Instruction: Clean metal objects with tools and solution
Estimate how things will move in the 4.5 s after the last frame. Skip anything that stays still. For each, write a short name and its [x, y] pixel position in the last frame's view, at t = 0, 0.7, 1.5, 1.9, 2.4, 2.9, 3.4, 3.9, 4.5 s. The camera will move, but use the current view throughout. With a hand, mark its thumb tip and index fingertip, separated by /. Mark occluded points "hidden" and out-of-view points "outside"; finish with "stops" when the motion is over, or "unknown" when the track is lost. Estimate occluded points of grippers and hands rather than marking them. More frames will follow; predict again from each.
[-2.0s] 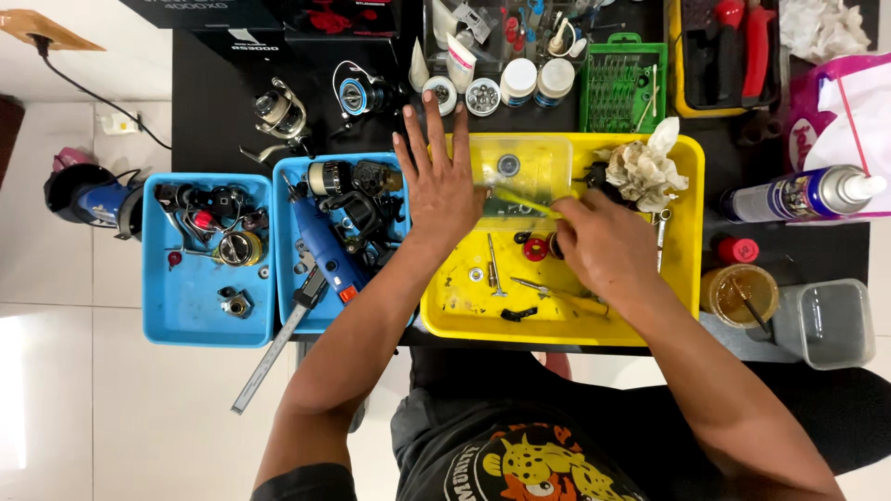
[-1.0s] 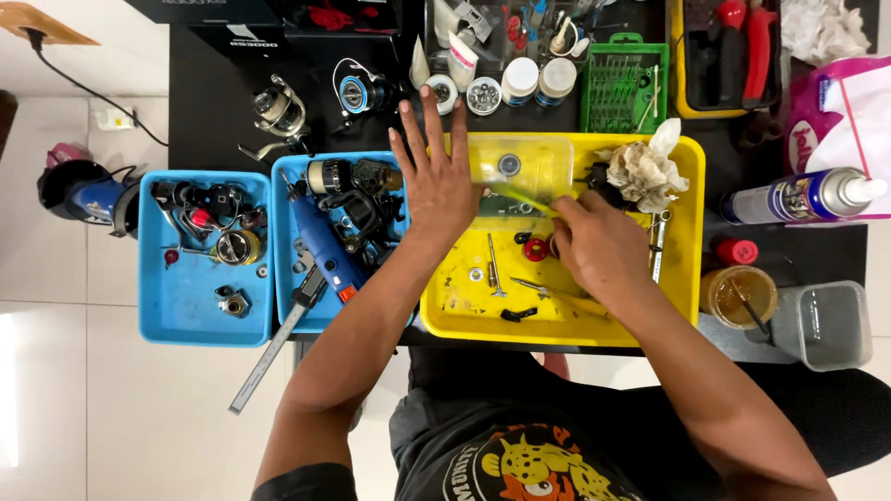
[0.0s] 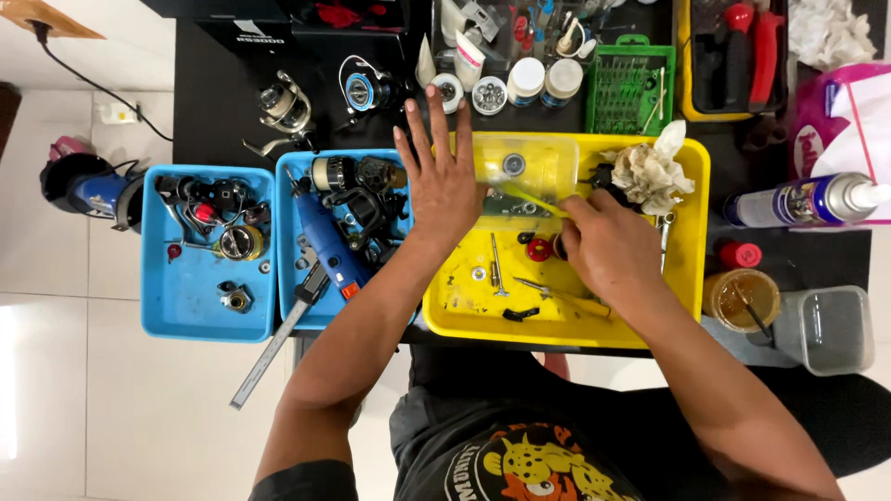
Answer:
yellow toothbrush: [551, 209] [562, 200] [580, 203] [574, 209] [580, 213] [576, 220] [573, 218] [571, 217] [597, 208]
left hand: [486, 184]/[462, 102] [491, 190]/[463, 101] [500, 185]/[500, 183] [509, 178]/[503, 171] [518, 179]/[512, 158] [515, 190]/[508, 150] [511, 193]/[501, 145] [511, 192]/[499, 141] [498, 196]/[510, 154]
right hand: [561, 222]/[558, 212] [575, 218]/[569, 207] [597, 226]/[597, 207] [594, 227]/[590, 208] [597, 236]/[591, 217] [598, 235]/[597, 215] [593, 238]/[593, 218] [586, 239]/[584, 219] [607, 233]/[611, 218]

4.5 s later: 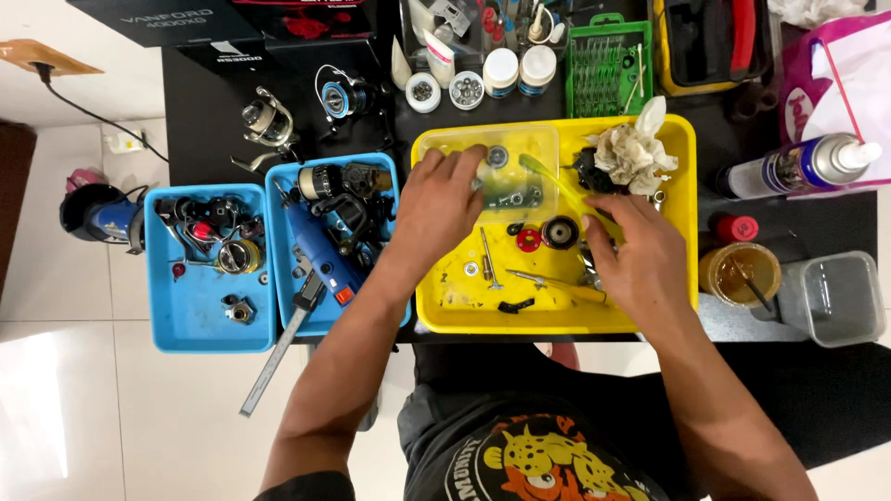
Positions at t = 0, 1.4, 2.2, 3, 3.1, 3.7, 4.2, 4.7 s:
yellow toothbrush: [574, 196] [543, 235] [566, 242] [556, 260] stops
left hand: [477, 193]/[482, 151] [456, 256]/[470, 243] [480, 200]/[484, 190] [453, 198]/[462, 183] [443, 202]/[451, 179] [424, 219]/[415, 184] [434, 218]/[423, 187] [469, 189]/[469, 193]
right hand: [585, 221]/[587, 206] [564, 256]/[560, 235] [571, 264]/[578, 237] [572, 220]/[576, 198] [560, 202]/[558, 185] [465, 188]/[459, 185] [468, 189]/[471, 186] [486, 188]/[488, 187]

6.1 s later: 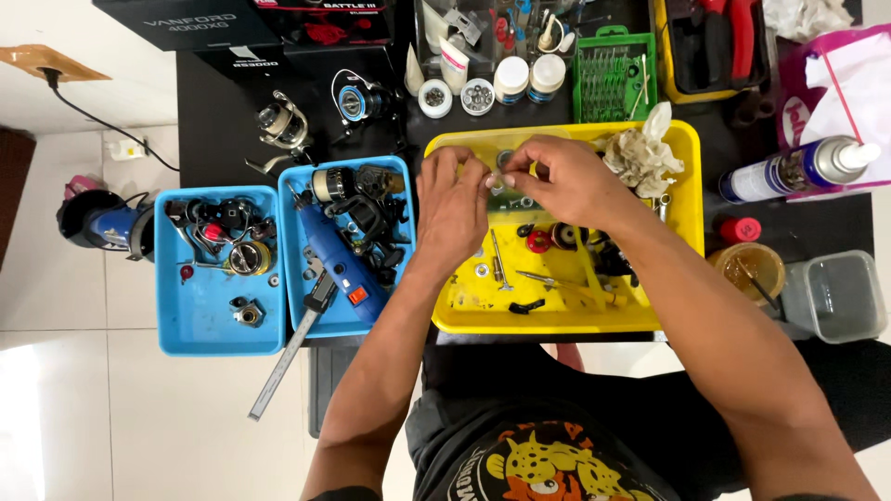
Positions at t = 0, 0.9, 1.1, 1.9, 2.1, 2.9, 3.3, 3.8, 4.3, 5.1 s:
thin silver ring washer: [497, 182] [509, 246] [512, 261] stops
small silver bushing: hidden hidden hidden [488, 189] [497, 186] [501, 186] [500, 186] [503, 184] [502, 184] [496, 171]
left hand: [489, 176]/[482, 183] [446, 193]/[441, 173] [451, 199]/[445, 179] [475, 202]/[465, 175] [494, 191]/[489, 179] [494, 191]/[492, 185] [494, 189]/[492, 185] [501, 186]/[501, 178] [503, 185]/[500, 179] [487, 178]/[491, 169]
right hand: [511, 172]/[512, 171] [521, 251]/[525, 261] [522, 190]/[520, 194] [497, 190]/[492, 184] [503, 187]/[499, 178] [516, 182]/[517, 189] [514, 185]/[511, 189] [511, 183]/[511, 187] [507, 181]/[510, 187] [521, 169]/[516, 163]

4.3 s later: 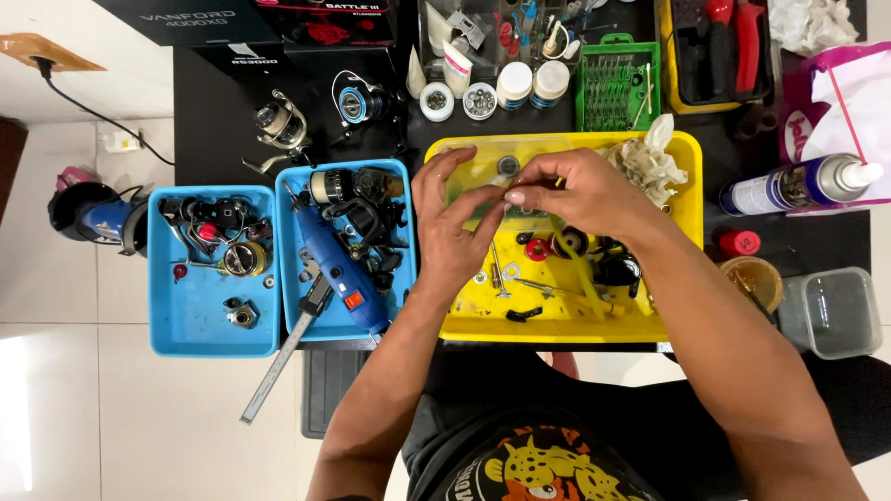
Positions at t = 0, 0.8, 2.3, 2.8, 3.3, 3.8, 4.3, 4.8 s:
small silver bushing: [505, 195] [499, 182] [509, 220] [497, 232] hidden hidden hidden [477, 277]
left hand: [507, 196]/[504, 190] [491, 189]/[495, 180] [513, 222]/[514, 213] [495, 230]/[490, 232] [513, 252]/[503, 254] [511, 251]/[503, 251] [495, 217]/[489, 207] [501, 212]/[497, 201]
right hand: [510, 192]/[513, 198] [525, 180]/[521, 175] [521, 227]/[526, 219] [544, 209]/[544, 200] [540, 186]/[538, 187] [530, 193]/[532, 194] [524, 193]/[527, 190] [526, 187]/[527, 185]

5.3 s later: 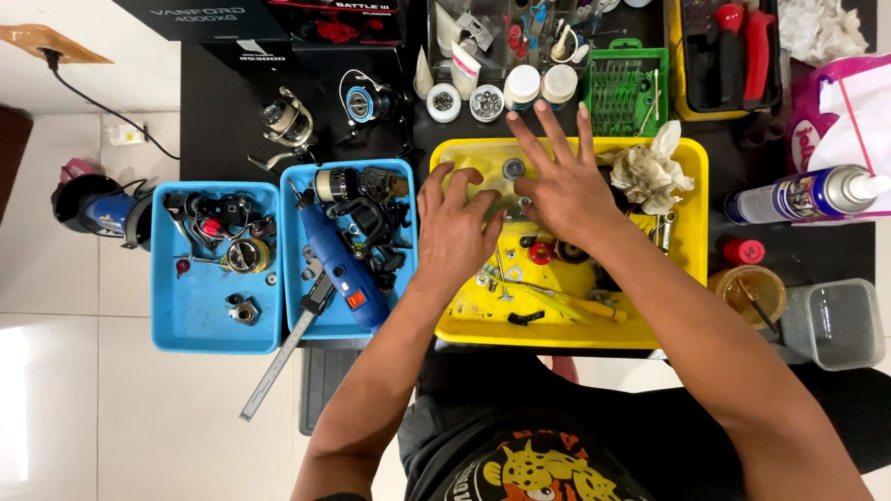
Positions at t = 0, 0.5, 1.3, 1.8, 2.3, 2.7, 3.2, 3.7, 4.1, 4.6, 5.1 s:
small metal roller: hidden [507, 193] [477, 185] [472, 190] [496, 189] [508, 193] [510, 192] [510, 193] [512, 196] [522, 201] [521, 205]
left hand: [500, 210]/[495, 202] [504, 191]/[501, 188] [474, 187]/[473, 185] [469, 193]/[468, 188] [492, 194]/[489, 189] [511, 198]/[508, 194] [511, 198]/[510, 195] [509, 196]/[511, 194] [512, 202]/[511, 196] [519, 207]/[522, 200] [523, 203]/[513, 188]
right hand: [527, 206]/[523, 189] [514, 187]/[523, 180] [520, 220]/[512, 225] [509, 221]/[523, 229] [523, 198]/[528, 191] [520, 195]/[528, 194] [526, 187]/[531, 195] [522, 197]/[528, 195] [521, 195]/[531, 193] [532, 208]/[533, 194] [529, 206]/[533, 196]

